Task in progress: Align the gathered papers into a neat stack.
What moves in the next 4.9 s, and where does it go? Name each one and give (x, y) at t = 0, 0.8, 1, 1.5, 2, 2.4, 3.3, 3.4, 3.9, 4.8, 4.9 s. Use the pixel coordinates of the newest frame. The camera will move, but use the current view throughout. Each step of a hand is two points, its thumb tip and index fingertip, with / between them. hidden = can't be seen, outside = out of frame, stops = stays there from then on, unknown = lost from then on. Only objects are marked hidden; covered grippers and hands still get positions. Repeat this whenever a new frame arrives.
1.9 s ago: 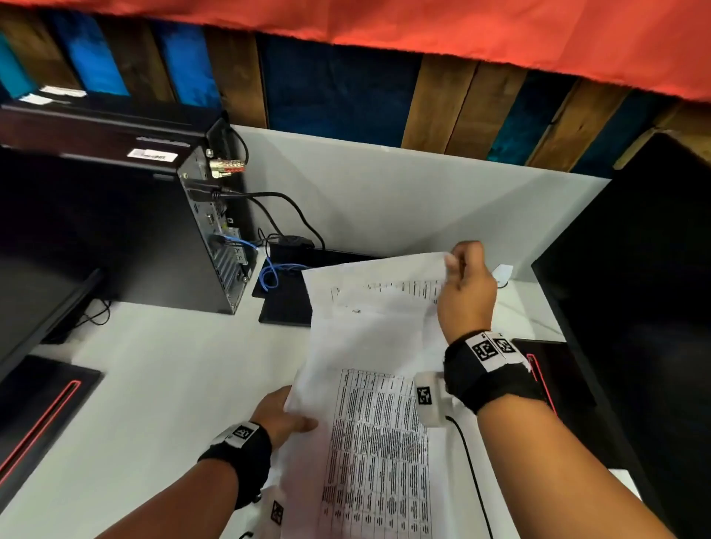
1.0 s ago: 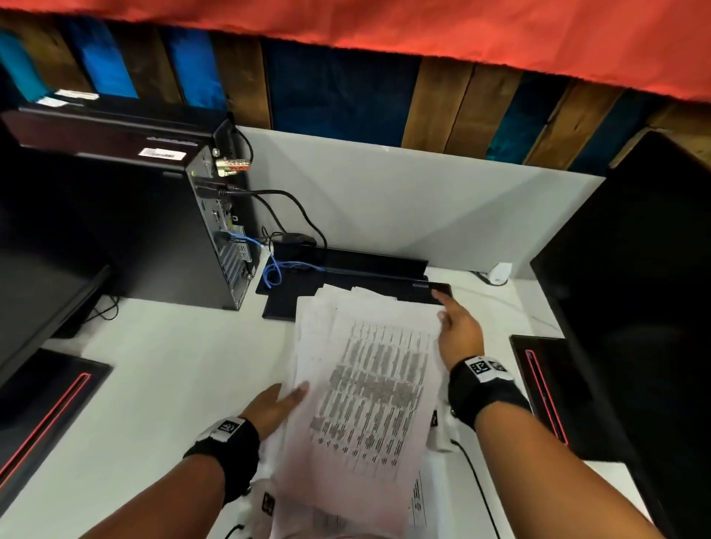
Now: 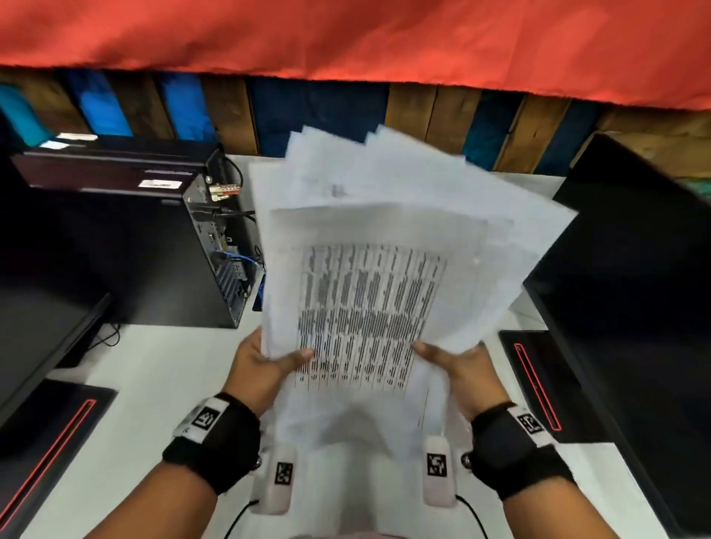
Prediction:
stack of printed papers: (372, 295) (351, 329) (349, 332) (343, 329) (339, 332) (328, 326) (331, 331) (336, 335) (342, 336) (331, 330) (328, 332)
left hand: (311, 353)/(304, 329) (318, 345)/(305, 304) (317, 346)/(295, 312) (315, 346)/(302, 309) (315, 347)/(306, 315) (312, 352)/(310, 312) (303, 335)/(296, 307) (303, 336)/(294, 309) (306, 343)/(297, 305) (265, 284)/(275, 266) (267, 263)/(278, 260)
right hand: (412, 350)/(422, 333) (401, 299)/(438, 245) (400, 301)/(438, 257) (406, 305)/(419, 268) (382, 302)/(406, 260) (311, 327)/(323, 276) (361, 303)/(448, 222) (398, 319)/(491, 241) (386, 350)/(402, 296) (364, 309)/(408, 257) (360, 311)/(393, 262)

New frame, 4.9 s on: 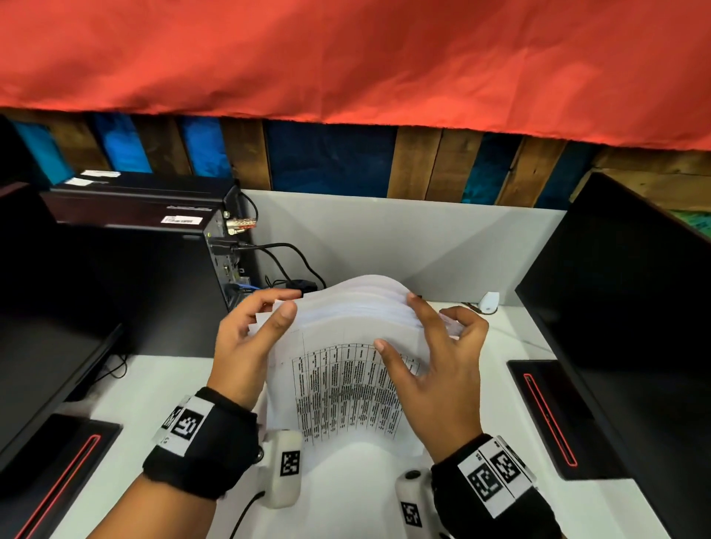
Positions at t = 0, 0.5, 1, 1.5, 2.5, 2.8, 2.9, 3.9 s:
stack of printed papers: (350, 369) (349, 380) (346, 377) (354, 378) (360, 372) (357, 372) (358, 368) (360, 351)
left hand: (294, 302)/(299, 296) (276, 302)/(283, 301) (285, 308)/(286, 309) (324, 383)/(314, 337) (329, 341)/(304, 307) (298, 300)/(296, 296) (288, 297)/(291, 297) (325, 342)/(308, 306)
right hand: (379, 346)/(412, 298) (385, 353)/(419, 312) (381, 356)/(410, 315) (393, 381)/(413, 340) (411, 348)/(473, 298) (404, 347)/(423, 317) (403, 347)/(436, 312) (399, 339)/(466, 287)

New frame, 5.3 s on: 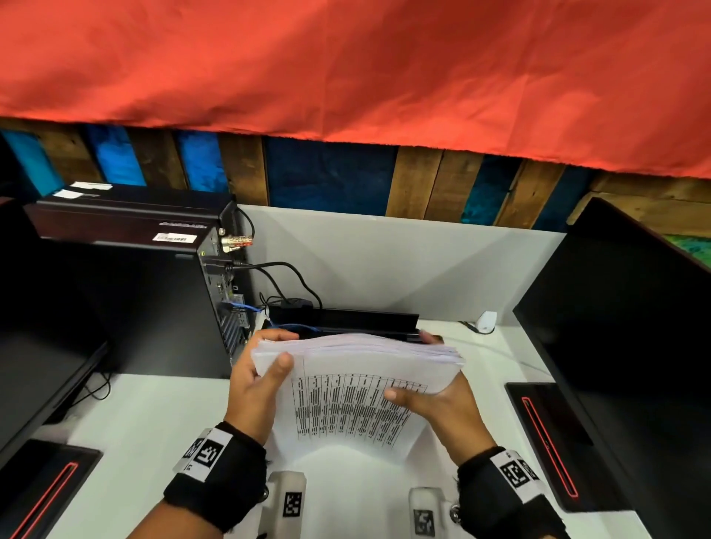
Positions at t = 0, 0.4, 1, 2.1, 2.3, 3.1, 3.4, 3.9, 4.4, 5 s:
stack of printed papers: (353, 395) (353, 393) (351, 407) (348, 405) (348, 402) (345, 408) stops
left hand: (299, 354)/(297, 339) (323, 365)/(304, 335) (284, 340)/(289, 342) (308, 389)/(282, 343) (308, 383)/(287, 341) (282, 330)/(282, 333) (281, 338)/(283, 339) (322, 411)/(298, 363) (312, 425)/(311, 384) (318, 412)/(313, 366)
right hand: (382, 398)/(416, 333) (392, 374)/(423, 339) (387, 386)/(428, 345) (411, 377)/(427, 348) (404, 381)/(417, 346) (383, 388)/(414, 350) (382, 392)/(414, 353) (382, 408)/(417, 365) (384, 423)/(393, 382) (381, 411)/(393, 369)

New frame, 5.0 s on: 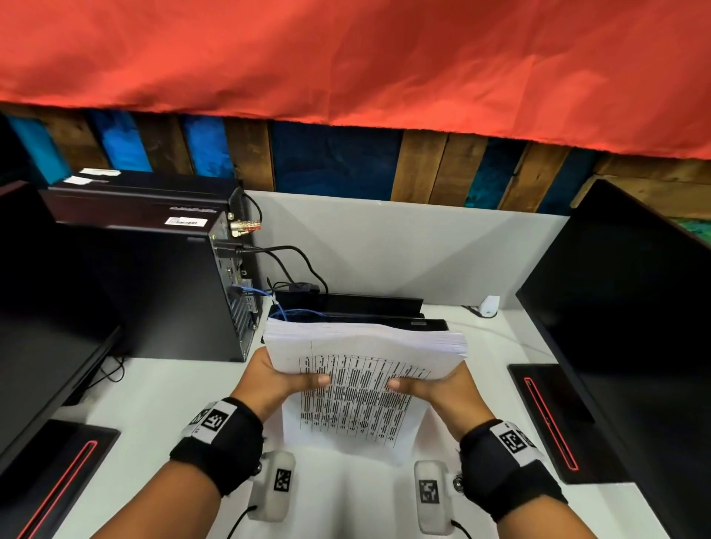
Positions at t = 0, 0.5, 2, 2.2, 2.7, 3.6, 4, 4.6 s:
left hand: (331, 386)/(324, 344) (300, 315)/(301, 318) (323, 374)/(299, 330) (316, 343)/(294, 320) (306, 329)/(297, 311) (312, 385)/(297, 342) (312, 403)/(310, 366) (327, 396)/(320, 357)
right hand: (391, 386)/(401, 347) (405, 362)/(421, 326) (406, 376)/(457, 329) (409, 370)/(436, 331) (411, 375)/(432, 336) (405, 378)/(438, 337) (385, 406)/(397, 372) (391, 395)/(401, 366)

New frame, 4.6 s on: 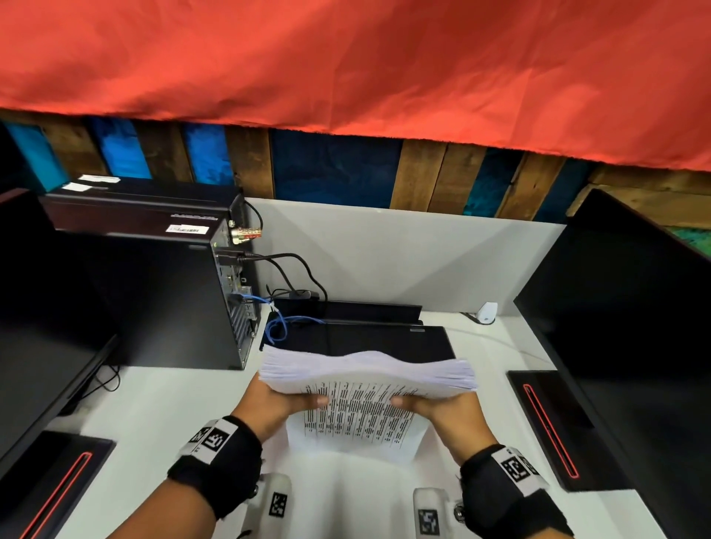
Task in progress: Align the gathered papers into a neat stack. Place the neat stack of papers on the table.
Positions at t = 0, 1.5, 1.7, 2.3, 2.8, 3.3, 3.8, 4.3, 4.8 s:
stack of printed papers: (361, 402) (362, 410) (366, 418) (365, 398) (361, 417) stops
left hand: (330, 405)/(322, 365) (285, 431)/(291, 403) (298, 437)/(300, 404) (292, 420)/(290, 400) (295, 410)/(279, 380) (267, 377)/(268, 371) (298, 409)/(275, 375) (296, 419)/(282, 383) (293, 424)/(285, 389)
right hand: (394, 404)/(403, 374) (437, 451)/(428, 413) (440, 453)/(430, 418) (430, 415)/(439, 397) (441, 406)/(480, 369) (447, 407)/(445, 384) (434, 408)/(460, 375) (438, 410)/(448, 375) (441, 417)/(469, 377)

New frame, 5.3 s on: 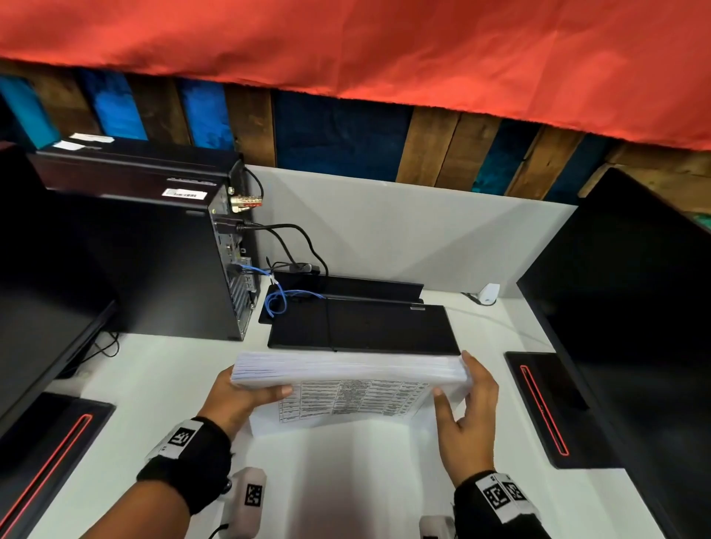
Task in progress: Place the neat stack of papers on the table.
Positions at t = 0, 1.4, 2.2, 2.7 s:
stack of printed papers: (350, 390) (361, 390) (475, 452) (488, 462)
left hand: (294, 397)/(284, 362) (295, 393)/(290, 369) (425, 445)/(417, 450) (438, 450)/(432, 456)
right hand: (436, 389)/(458, 352) (396, 383)/(388, 376) (529, 453)/(533, 453) (530, 465)/(538, 463)

